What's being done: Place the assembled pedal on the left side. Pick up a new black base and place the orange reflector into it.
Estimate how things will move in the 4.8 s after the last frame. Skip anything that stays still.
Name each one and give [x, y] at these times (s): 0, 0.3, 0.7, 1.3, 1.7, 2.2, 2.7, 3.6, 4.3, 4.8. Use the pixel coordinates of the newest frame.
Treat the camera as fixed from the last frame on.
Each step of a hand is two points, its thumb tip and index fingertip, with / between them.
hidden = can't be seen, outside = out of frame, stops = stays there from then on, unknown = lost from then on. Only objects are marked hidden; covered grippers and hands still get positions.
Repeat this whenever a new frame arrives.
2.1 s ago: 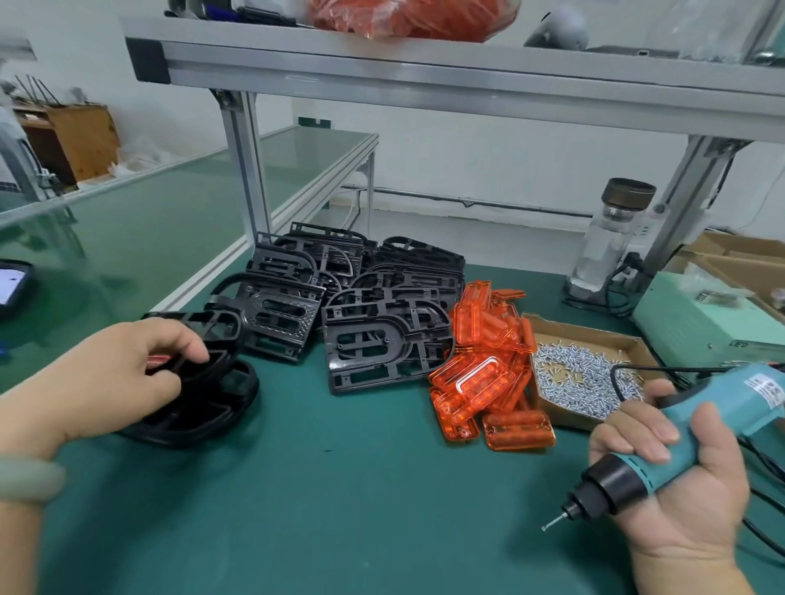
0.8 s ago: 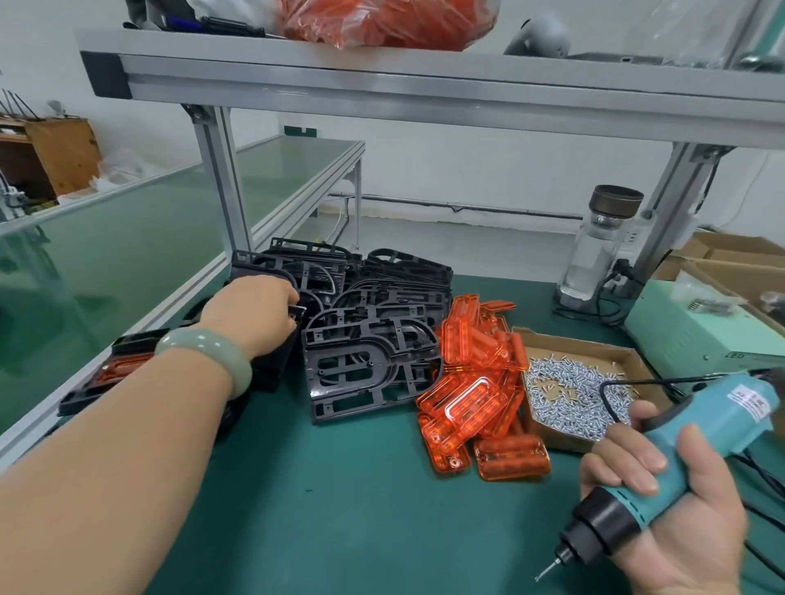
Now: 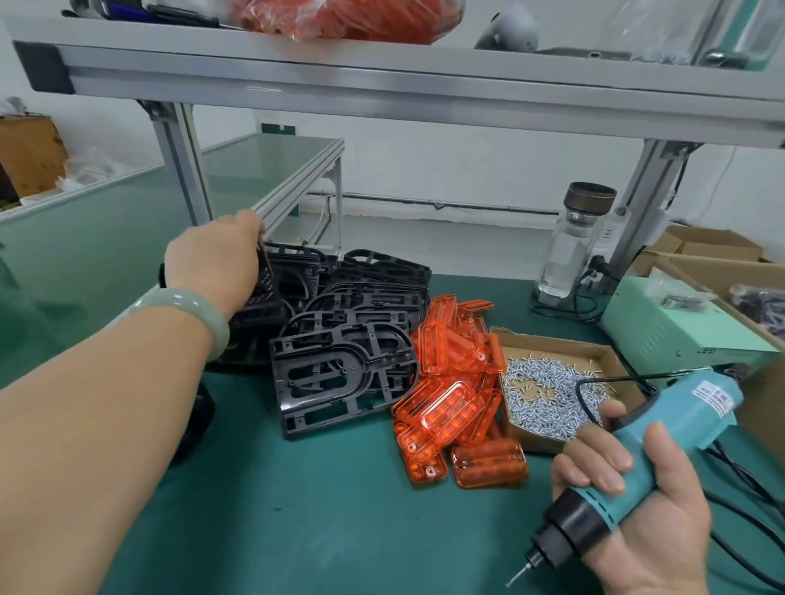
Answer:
teal electric screwdriver: [638, 466] [639, 466] [643, 471] [649, 478] [663, 483] stops
black plastic pedal base: [251, 288] [281, 258] [336, 293] [394, 409] [437, 532] [446, 555] [456, 577] [455, 557] stops
orange reflector: [449, 409] [449, 409] [449, 409] [449, 409] [449, 409] [449, 409] [449, 409] [450, 402] [441, 388] [450, 378]
left hand: [227, 236]/[247, 225] [240, 193]/[260, 170] [306, 240]/[300, 265] [315, 385]/[322, 368] [371, 451]/[389, 445] [390, 494]/[398, 472] [399, 514]/[405, 490] [454, 392]/[437, 395] [429, 368]/[426, 375] [432, 359]/[433, 373]
right hand: [610, 412]/[579, 391] [609, 413]/[579, 390] [666, 434]/[619, 410] [679, 446]/[626, 415] [699, 448]/[643, 416] [703, 450]/[646, 416] [703, 446]/[649, 417] [705, 448]/[640, 414] stops

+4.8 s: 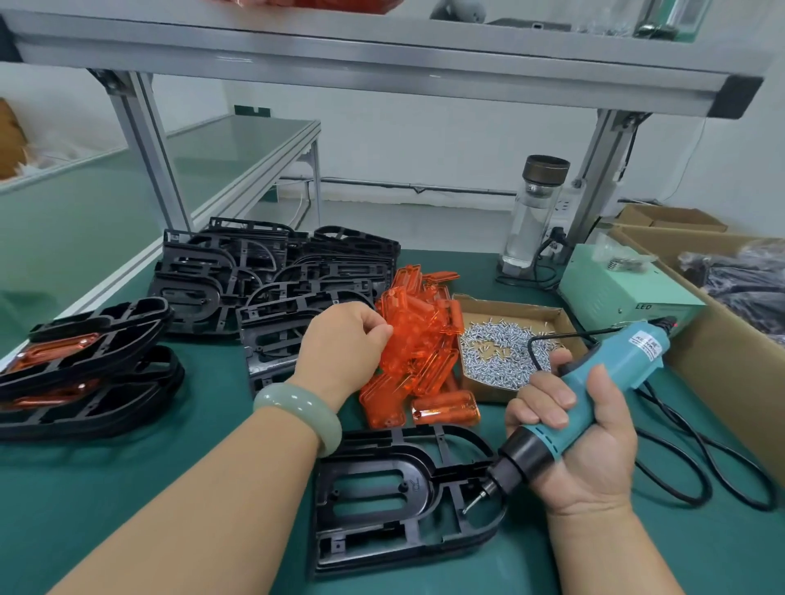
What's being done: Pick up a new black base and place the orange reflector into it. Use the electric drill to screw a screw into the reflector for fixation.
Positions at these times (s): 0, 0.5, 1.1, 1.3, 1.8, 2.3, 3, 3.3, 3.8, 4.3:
orange reflector: [405, 334] [374, 409] [377, 483] [378, 483] [377, 485] [379, 476] [396, 495] stops
left hand: [391, 319]/[392, 331] [373, 381]/[366, 395] [388, 442]/[379, 450] [388, 444]/[383, 449] [377, 450]/[379, 448] [362, 458]/[379, 455] [488, 330]/[506, 320] [484, 349]/[499, 338] [489, 351]/[493, 359] [503, 334]/[506, 337]
right hand: [606, 374]/[563, 354] [607, 367]/[567, 353] [590, 361]/[564, 357] [596, 368]/[559, 356] [603, 375]/[560, 355] [607, 377]/[564, 355] [608, 371]/[562, 354] [602, 368]/[558, 351] stops

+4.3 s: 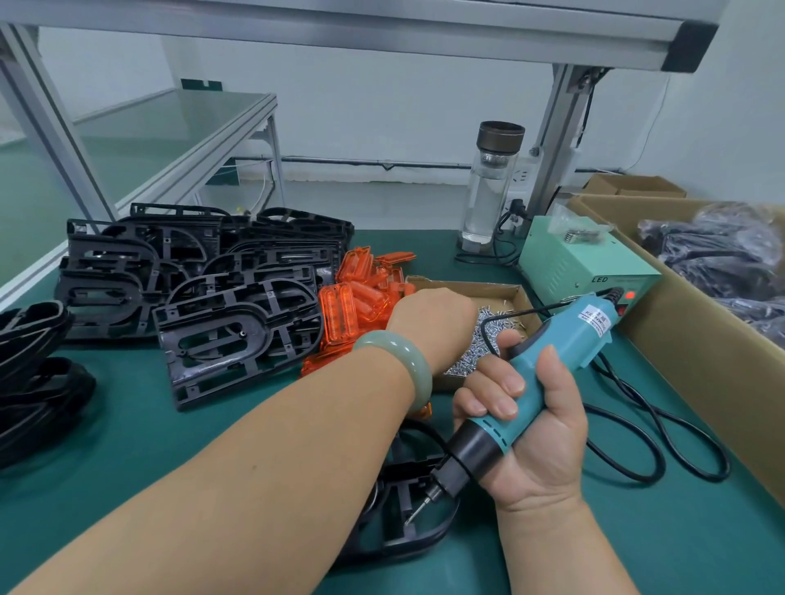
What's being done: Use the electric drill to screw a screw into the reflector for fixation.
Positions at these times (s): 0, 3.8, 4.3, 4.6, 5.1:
teal electric screwdriver: [526, 391] hidden hidden hidden [528, 331]
black plastic pedal base: [386, 497] [386, 497] [386, 497] [386, 497] [367, 492]
orange reflector: [343, 494] [343, 494] [343, 494] [343, 494] [353, 480]
small silver screw: hidden [371, 410] [378, 414] [381, 429] [387, 457]
left hand: [456, 318]/[461, 320] [337, 411]/[349, 393] [349, 420]/[357, 411] [320, 442]/[324, 443] [342, 476]/[351, 463]

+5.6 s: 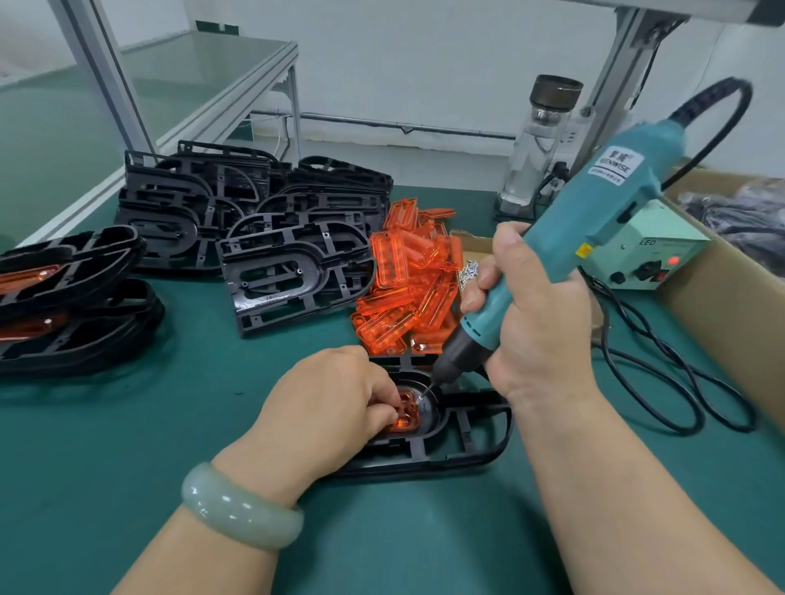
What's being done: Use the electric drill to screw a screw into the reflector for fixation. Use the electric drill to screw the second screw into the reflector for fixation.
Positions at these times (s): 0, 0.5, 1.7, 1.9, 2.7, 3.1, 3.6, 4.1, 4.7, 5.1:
teal electric screwdriver: [562, 243] [535, 239] [502, 224] [495, 220] [517, 230] [539, 206] [607, 267] [640, 303] [618, 309] [614, 308]
small silver screw: [421, 395] [412, 405] [410, 405] [409, 405] [412, 406] [413, 409] [413, 409] [413, 409] hidden hidden
left hand: [403, 401]/[409, 393] [403, 402]/[408, 394] [402, 399]/[411, 391] [403, 399]/[412, 391] [408, 396]/[414, 386] [407, 396]/[413, 386] [409, 398]/[419, 385] [413, 388]/[418, 390] [499, 276]/[520, 273] [489, 290]/[489, 286]
right hand: [493, 230]/[501, 242] [464, 239]/[468, 241] [421, 269]/[434, 256] [413, 277]/[421, 256] [444, 255]/[442, 239] [451, 235]/[455, 220] [562, 237]/[554, 234] [631, 264]/[616, 262] [617, 270]/[600, 270] [612, 268]/[596, 272]

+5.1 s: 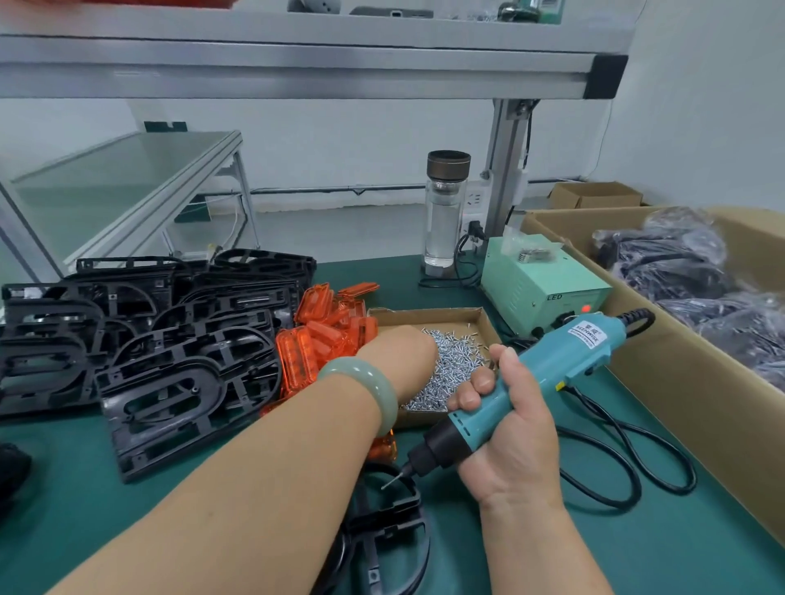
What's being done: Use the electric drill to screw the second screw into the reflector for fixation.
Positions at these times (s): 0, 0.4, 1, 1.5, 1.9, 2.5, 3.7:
teal electric screwdriver: [513, 390] [511, 390] [509, 392] [508, 390] [509, 394] [501, 406] [477, 411]
small silver screw: hidden hidden hidden hidden hidden [352, 436] [308, 462]
left hand: [412, 369]/[415, 361] [408, 358]/[412, 367] [409, 364]/[406, 372] [424, 361]/[434, 351] [403, 338]/[414, 355] [326, 441]/[335, 408] [296, 462]/[314, 463]
right hand: [500, 350]/[493, 351] [495, 352]/[488, 349] [493, 352]/[484, 349] [496, 350]/[484, 351] [503, 353]/[489, 350] [515, 357]/[492, 359] [484, 359]/[465, 370]

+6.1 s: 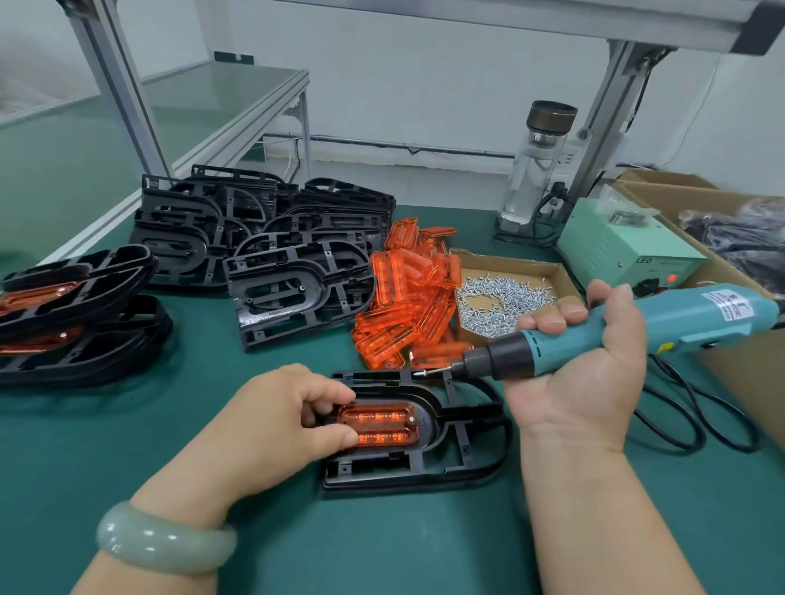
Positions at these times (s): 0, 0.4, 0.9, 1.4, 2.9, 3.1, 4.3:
teal electric screwdriver: [613, 329] [586, 323] [526, 294] [496, 273] [408, 236] [398, 236] [459, 227]
small silver screw: [420, 374] [403, 399] [374, 414] [367, 418] [360, 422] stops
left hand: [357, 436]/[362, 402] [379, 441]/[378, 403] [377, 444]/[378, 397] [374, 445]/[375, 398] [383, 442]/[387, 422] [385, 440]/[380, 423] [381, 442]/[382, 402]
right hand: [603, 286]/[595, 295] [560, 279]/[554, 296] [474, 267]/[481, 281] [436, 261]/[441, 271] [332, 296]/[335, 275] [320, 302]/[335, 291] [380, 262]/[383, 245]

